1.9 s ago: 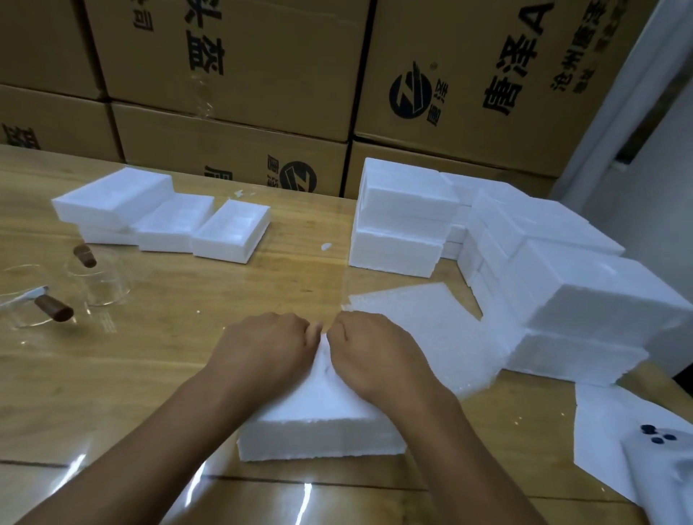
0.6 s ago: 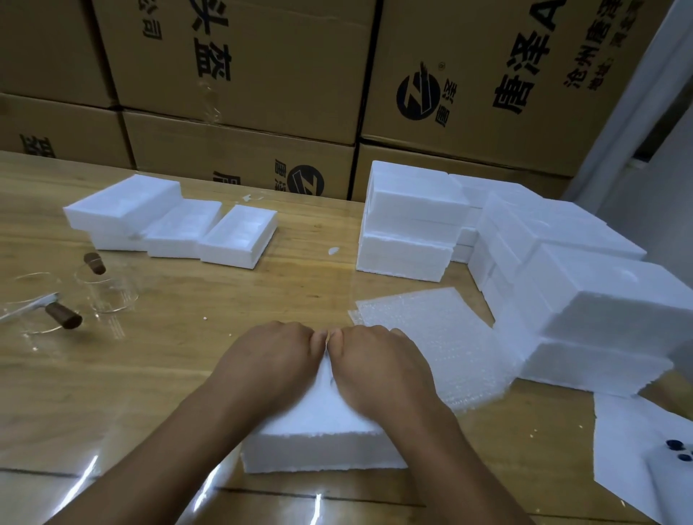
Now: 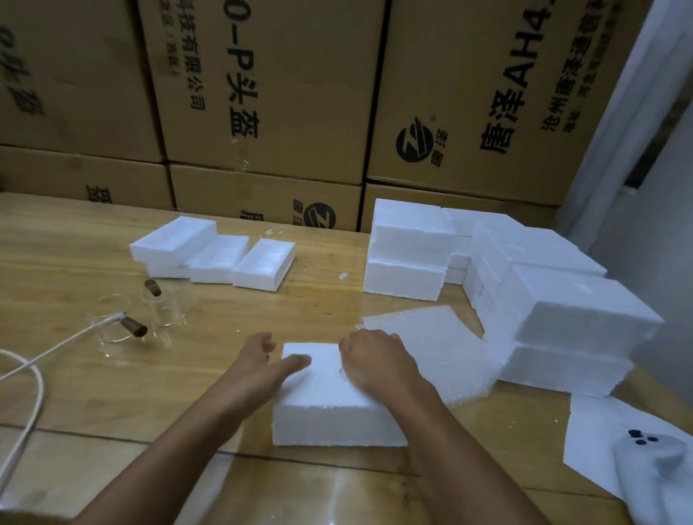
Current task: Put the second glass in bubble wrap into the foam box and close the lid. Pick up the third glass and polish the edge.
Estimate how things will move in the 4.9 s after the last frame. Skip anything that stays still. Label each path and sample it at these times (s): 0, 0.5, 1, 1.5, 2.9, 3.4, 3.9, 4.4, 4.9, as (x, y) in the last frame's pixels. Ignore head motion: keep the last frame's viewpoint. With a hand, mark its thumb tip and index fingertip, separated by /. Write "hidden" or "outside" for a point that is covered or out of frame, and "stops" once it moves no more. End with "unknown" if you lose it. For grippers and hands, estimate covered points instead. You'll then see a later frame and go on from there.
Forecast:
white foam box with lid: (337, 396) (346, 395) (339, 388) (323, 274) stops
glass cup with wooden handle: (117, 320) (117, 320) (117, 320) (117, 320) (117, 320) (110, 321) (97, 306) (371, 273) (346, 297)
left hand: (306, 352)/(274, 330) (310, 371)/(298, 393) (301, 364)/(293, 391) (296, 252)/(289, 260) (216, 344)/(207, 371) unknown
right hand: (351, 347)/(352, 358) (398, 355)/(405, 375) (386, 370)/(402, 403) (352, 258)/(359, 274) (227, 283)/(232, 303) (129, 329)/(145, 333) (132, 303)/(143, 317) (394, 295)/(382, 314) (370, 318)/(358, 337)

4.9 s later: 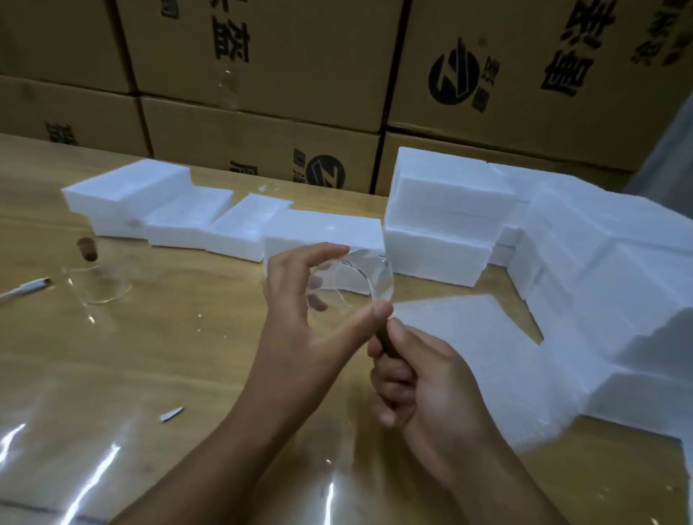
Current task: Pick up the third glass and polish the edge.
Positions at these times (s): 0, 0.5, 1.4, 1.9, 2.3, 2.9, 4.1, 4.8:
glass cup with wooden handle: (353, 281) (354, 292) (356, 291) (332, 301) (360, 286) (335, 304) (351, 296) (358, 296)
left hand: (382, 312)/(353, 248) (327, 265)/(356, 246) (324, 270)/(351, 251) (351, 283)/(330, 273) (338, 283)/(355, 248) (330, 266)/(322, 279) (376, 313)/(346, 257) (325, 274)/(345, 252)
right hand: (389, 316)/(369, 348) (389, 321)/(372, 350) (386, 323)/(370, 354) (372, 330)/(351, 362) (389, 319)/(373, 353) (375, 328)/(352, 366) (390, 322)/(368, 357) (392, 321)/(373, 357)

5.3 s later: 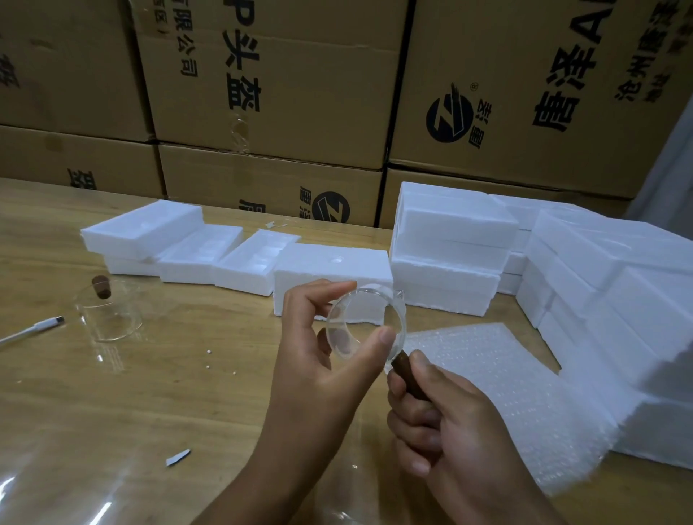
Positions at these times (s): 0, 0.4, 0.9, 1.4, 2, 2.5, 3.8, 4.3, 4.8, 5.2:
glass cup with wooden handle: (366, 324) (369, 326) (389, 312) (377, 316) (391, 312) (391, 314) (369, 332) (389, 328) (375, 332) (389, 327)
left hand: (390, 338)/(361, 286) (348, 291)/(359, 287) (394, 339)/(385, 266) (413, 335)/(376, 278) (382, 313)/(378, 274) (407, 356)/(379, 282) (408, 339)/(349, 310) (375, 317)/(378, 297) (407, 344)/(363, 309) (375, 318)/(374, 300)
right hand: (408, 347)/(387, 389) (409, 349)/(388, 391) (426, 339)/(406, 381) (424, 341)/(402, 385) (446, 337)/(416, 376) (443, 332)/(421, 363) (412, 359)/(403, 379) (443, 345)/(417, 368) (424, 353)/(410, 369) (442, 343)/(420, 363)

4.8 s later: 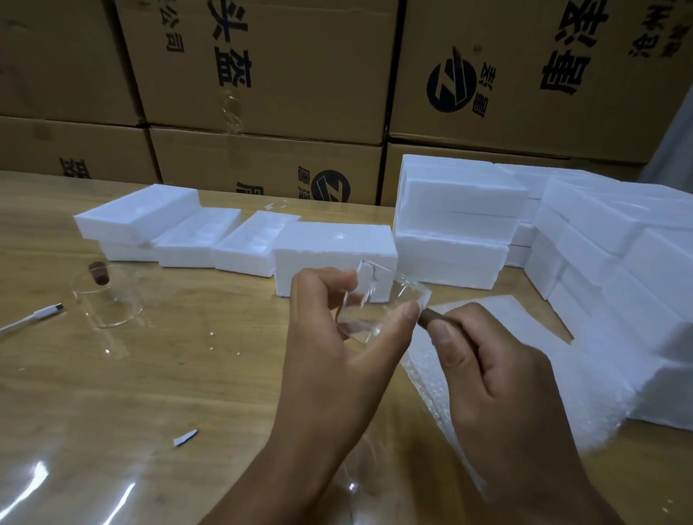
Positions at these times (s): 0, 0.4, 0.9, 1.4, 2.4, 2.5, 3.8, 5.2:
glass cup with wooden handle: (381, 302) (396, 296) (397, 296) (392, 300) (398, 315) (398, 316) (388, 331) (422, 303)
left hand: (415, 312)/(367, 279) (380, 286)/(378, 268) (427, 326)/(379, 267) (421, 333)/(379, 251) (391, 319)/(416, 291) (393, 318)/(415, 287) (385, 330)/(385, 273) (413, 328)/(408, 258)
right hand: (434, 321)/(419, 340) (453, 310)/(429, 332) (462, 306)/(433, 311) (452, 320)/(426, 309) (452, 324)/(436, 326) (453, 325)/(436, 327) (448, 331)/(422, 328) (485, 303)/(467, 298)

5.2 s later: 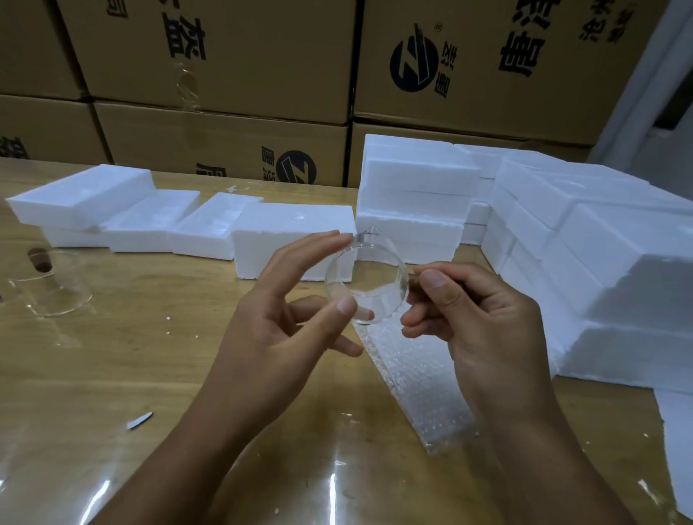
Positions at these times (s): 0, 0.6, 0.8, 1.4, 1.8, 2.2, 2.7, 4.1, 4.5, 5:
glass cup with wooden handle: (368, 277) (385, 288) (393, 287) (399, 315) (412, 366) (407, 379) (437, 329) (510, 265) (544, 253) (515, 261)
bubble wrap sheet: (428, 368) (428, 368) (428, 368) (428, 368) (428, 368) (428, 368) (428, 368) (472, 364) (369, 241) (351, 398)
left hand: (357, 300)/(352, 233) (373, 338)/(369, 255) (379, 334)/(369, 252) (390, 356)/(387, 285) (416, 396)/(405, 314) (416, 393)/(458, 345) (430, 335)/(442, 274) (409, 335)/(420, 344) (258, 250)/(277, 227) (218, 380)/(243, 382)
right hand: (428, 276)/(413, 272) (441, 282)/(430, 272) (447, 287)/(443, 270) (457, 308)/(444, 294) (461, 337)/(444, 329) (455, 352)/(445, 346) (496, 321)/(477, 310) (574, 282)/(570, 274) (601, 280)/(603, 267) (576, 282)/(576, 272)

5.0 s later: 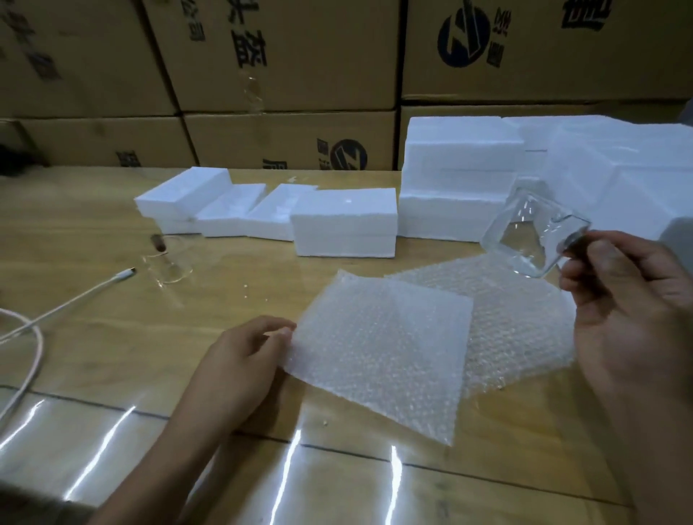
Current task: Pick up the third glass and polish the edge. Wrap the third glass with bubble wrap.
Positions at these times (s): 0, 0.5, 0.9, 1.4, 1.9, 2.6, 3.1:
glass cup with wooden handle: (533, 229) (520, 239) (512, 245) (505, 248) (509, 245) (507, 246) (496, 254)
bubble wrap sheet: (384, 349) (380, 355) (378, 357) (376, 358) (376, 356) (282, 291) (312, 311)
left hand: (282, 328)/(300, 331) (289, 352)/(290, 332) (314, 321)/(298, 331) (330, 298)/(320, 308) (335, 295)/(321, 303) (272, 321)/(286, 313) (360, 358)/(376, 350)
right hand: (593, 247)/(590, 237) (580, 251)/(574, 242) (570, 254)/(565, 243) (565, 256)/(559, 243) (569, 254)/(565, 239) (567, 253)/(564, 241) (557, 255)/(552, 245)

